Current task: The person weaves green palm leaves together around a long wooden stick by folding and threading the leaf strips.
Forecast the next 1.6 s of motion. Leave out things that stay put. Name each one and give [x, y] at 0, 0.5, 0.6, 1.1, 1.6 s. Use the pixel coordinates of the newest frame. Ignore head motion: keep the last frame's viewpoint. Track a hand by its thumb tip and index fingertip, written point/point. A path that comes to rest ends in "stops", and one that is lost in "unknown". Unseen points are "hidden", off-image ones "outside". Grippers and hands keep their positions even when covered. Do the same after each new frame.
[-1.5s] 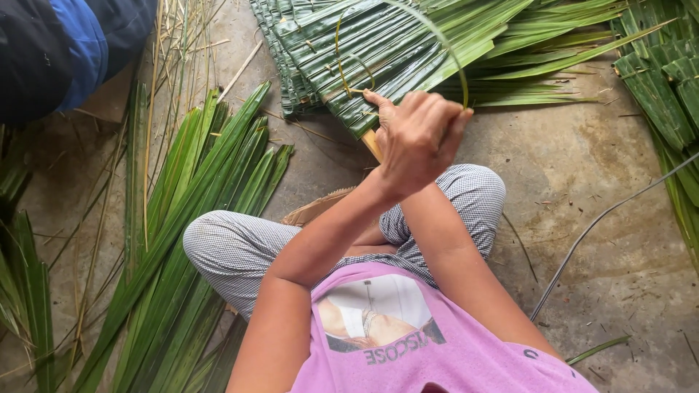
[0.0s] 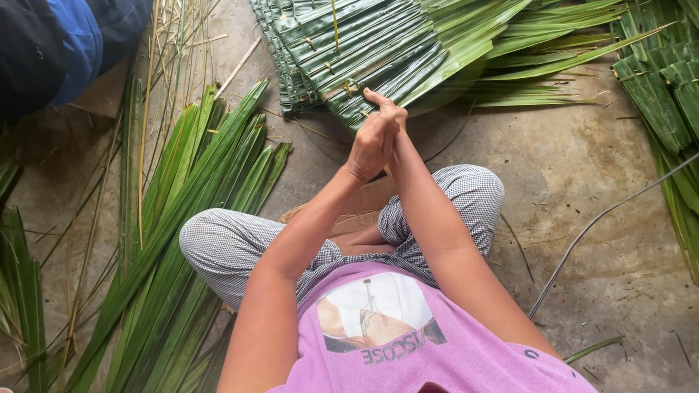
thin yellow-green stitching strip: [366, 114] [394, 155] [397, 159] [403, 162] [397, 132]
left hand: [395, 123]/[407, 111] [441, 179]/[448, 176] [446, 185]/[453, 182] [458, 188]/[462, 188] [450, 197]/[439, 155]
right hand: [370, 95]/[387, 107] [370, 89]/[381, 97] [371, 91]/[381, 98] [370, 90]/[382, 98] [393, 73]/[399, 98]

